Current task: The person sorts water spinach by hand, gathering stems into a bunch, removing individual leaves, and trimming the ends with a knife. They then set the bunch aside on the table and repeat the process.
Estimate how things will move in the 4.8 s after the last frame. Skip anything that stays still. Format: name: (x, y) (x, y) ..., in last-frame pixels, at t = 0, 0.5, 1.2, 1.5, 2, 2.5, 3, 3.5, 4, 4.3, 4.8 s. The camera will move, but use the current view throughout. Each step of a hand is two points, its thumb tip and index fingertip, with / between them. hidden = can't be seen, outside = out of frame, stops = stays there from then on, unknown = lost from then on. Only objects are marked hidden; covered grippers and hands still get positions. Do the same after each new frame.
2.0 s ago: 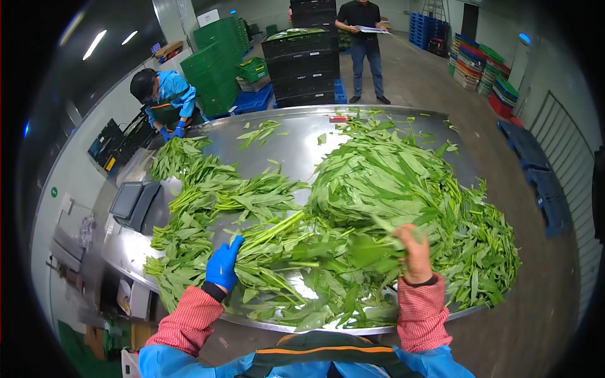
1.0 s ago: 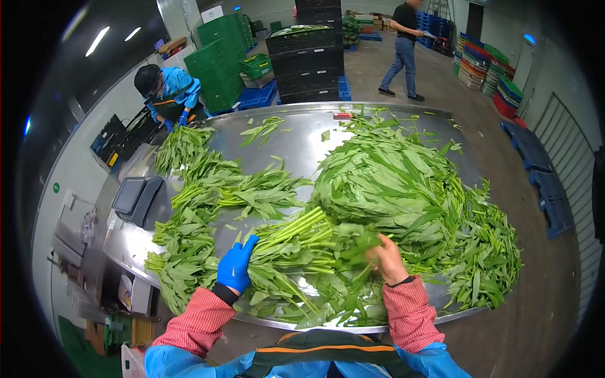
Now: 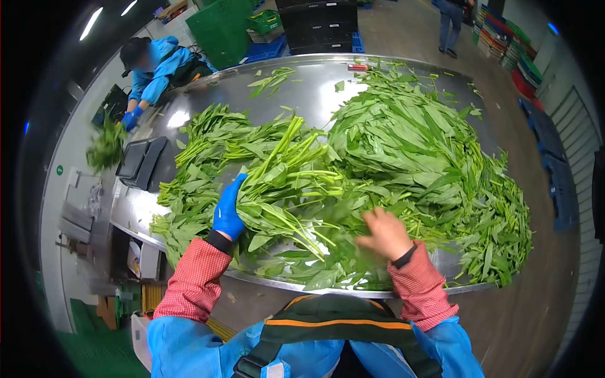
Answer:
water spinach bunch: (272, 189) (287, 200) (281, 206) (303, 209) (304, 207) (292, 197) (313, 206) (285, 208) (305, 209) (299, 206) (292, 212)
left hand: (250, 205)/(244, 175) (254, 214)/(261, 183) (246, 215)/(259, 189) (263, 219)/(283, 192) (280, 223)/(281, 190) (262, 213)/(265, 183) (287, 221)/(297, 189) (256, 219)/(263, 191) (277, 222)/(282, 191) (277, 217)/(277, 188) (281, 222)/(273, 196)
right hand: (356, 241)/(364, 214) (388, 195)/(391, 194) (412, 182)/(404, 180) (350, 202)/(348, 195) (348, 210)/(345, 203) (365, 223)/(375, 206) (343, 201)/(341, 195) (413, 211)/(412, 198) (384, 186)/(380, 188) (355, 224)/(370, 217) (419, 200)/(408, 201)

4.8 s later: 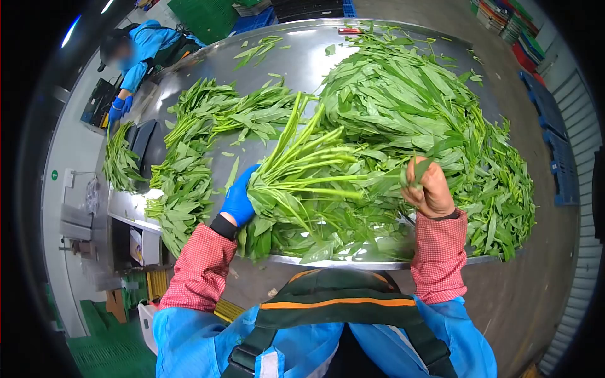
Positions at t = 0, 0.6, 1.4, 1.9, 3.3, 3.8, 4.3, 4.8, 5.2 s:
water spinach bunch: (282, 181) (245, 180) (247, 192) (248, 188) (273, 196) (281, 198) (290, 195) (290, 185) (280, 183)
left hand: (270, 192)/(261, 165) (234, 200)/(247, 196) (238, 226)/(246, 227) (240, 217)/(253, 216) (269, 230)/(273, 219) (269, 234)/(276, 208) (273, 231)/(281, 204) (275, 222)/(281, 195) (269, 212)/(265, 184)
right hand: (419, 164)/(406, 165) (362, 175)/(371, 172) (381, 180)/(384, 170) (331, 201)/(336, 196) (349, 156)/(353, 153) (413, 161)/(403, 159) (353, 161)/(350, 155) (335, 172)/(337, 179) (382, 152)/(366, 178)

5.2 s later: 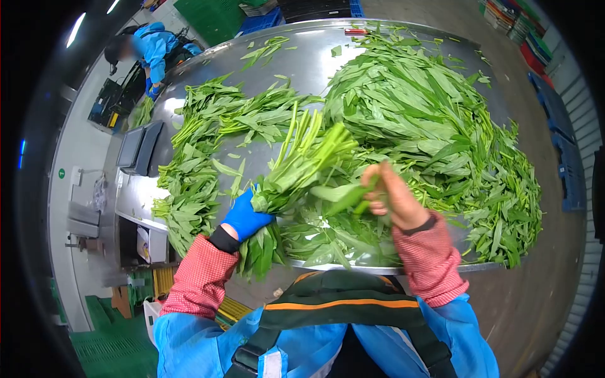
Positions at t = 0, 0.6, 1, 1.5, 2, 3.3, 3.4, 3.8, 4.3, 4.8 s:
water spinach bunch: (284, 187) (285, 180) (277, 180) (279, 181) (266, 181) (236, 178) (234, 179) (243, 180) (240, 184) (313, 195)
left hand: (272, 216)/(269, 188) (267, 207)/(257, 172) (261, 208)/(252, 174) (266, 208)/(260, 175) (258, 210)/(251, 179) (230, 201)/(242, 200) (226, 200)/(239, 198) (238, 210)/(249, 209) (232, 208)/(246, 206) (295, 228)/(296, 190)
right hand: (385, 159)/(368, 184) (354, 162)/(344, 161) (374, 187)/(372, 190) (342, 185)/(349, 183) (378, 197)/(386, 176) (357, 216)/(361, 193) (346, 217)/(354, 201) (319, 172)/(332, 163) (359, 185)/(362, 172) (382, 145)/(332, 142)

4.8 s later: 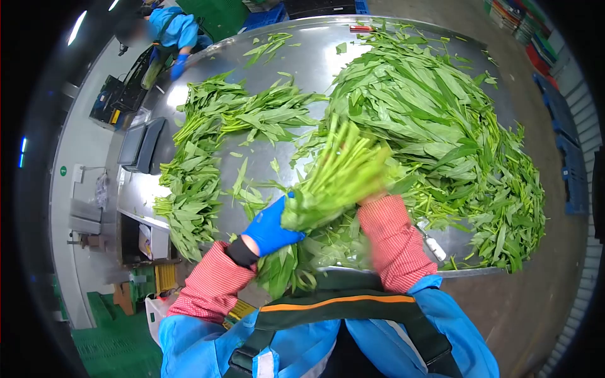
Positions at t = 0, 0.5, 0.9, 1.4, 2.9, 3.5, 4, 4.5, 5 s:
water spinach bunch: (317, 198) (333, 208) (325, 209) (328, 213) (253, 211) (267, 195) (270, 202) (265, 197) (264, 195)
left hand: (298, 232)/(299, 193) (315, 240)/(321, 194) (296, 181)/(289, 168) (294, 161)/(297, 153) (250, 204)/(264, 197) (266, 233)/(286, 232) (268, 243)/(283, 238) (263, 240)/(268, 234) (272, 242)/(279, 230)
right hand: (388, 148)/(336, 144) (392, 149)/(359, 151) (389, 150)/(356, 154) (392, 152)/(361, 158) (238, 168)/(225, 160) (287, 239)/(294, 234) (292, 226)/(285, 235) (294, 229)/(294, 229) (271, 226)/(277, 227)

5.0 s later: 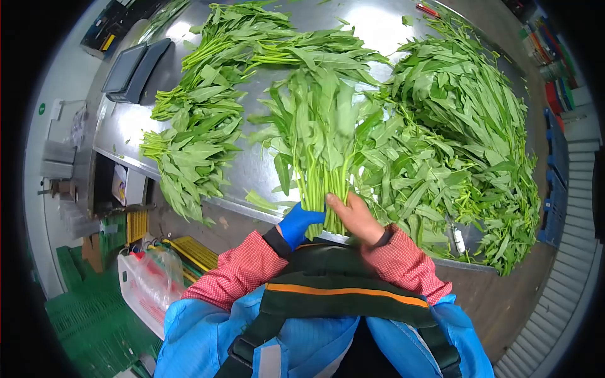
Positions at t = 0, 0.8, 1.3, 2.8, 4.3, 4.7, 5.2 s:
water spinach bunch: (321, 151) (327, 141) (294, 138) (348, 6) (352, 14) stops
water spinach bunch: hidden hidden hidden hidden (527, 197) (527, 159) (435, 166)
knife with metal handle: (458, 235) (458, 235) (458, 235) (458, 235) (458, 235) (461, 231) (465, 225)
left hand: (324, 212)/(328, 196) (291, 208)/(298, 189) (208, 148)/(218, 124) (329, 35)/(344, 3) (447, 227)/(457, 217) (496, 236)/(514, 241) (431, 179)/(436, 170)
right hand: (332, 194)/(332, 194) (353, 169)/(336, 176) (359, 117)/(342, 117) (413, 154)/(411, 148) (515, 219)/(510, 216) (501, 237)/(486, 223) (460, 234)/(464, 232)

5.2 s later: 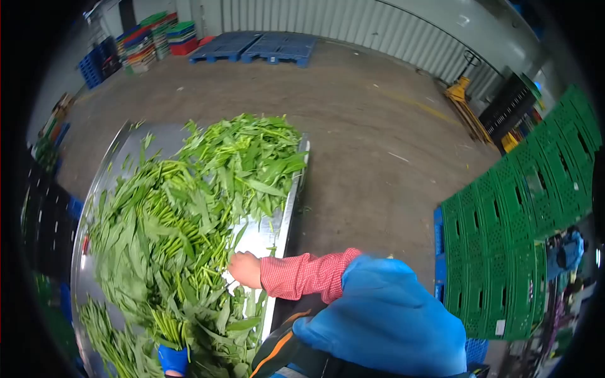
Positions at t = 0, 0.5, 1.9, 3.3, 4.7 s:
water spinach bunch: (175, 338) (206, 354) (158, 362) (165, 366) outside
knife with metal handle: (230, 272) (222, 271) (183, 298) (208, 311) hidden
left hand: (186, 340)/(179, 333) (197, 327)/(196, 324) (184, 324)/(169, 314) outside outside
right hand: (238, 280)/(236, 272) (233, 282)/(230, 270) (198, 293)/(200, 290) (153, 338)/(153, 352) (154, 324)/(150, 318)

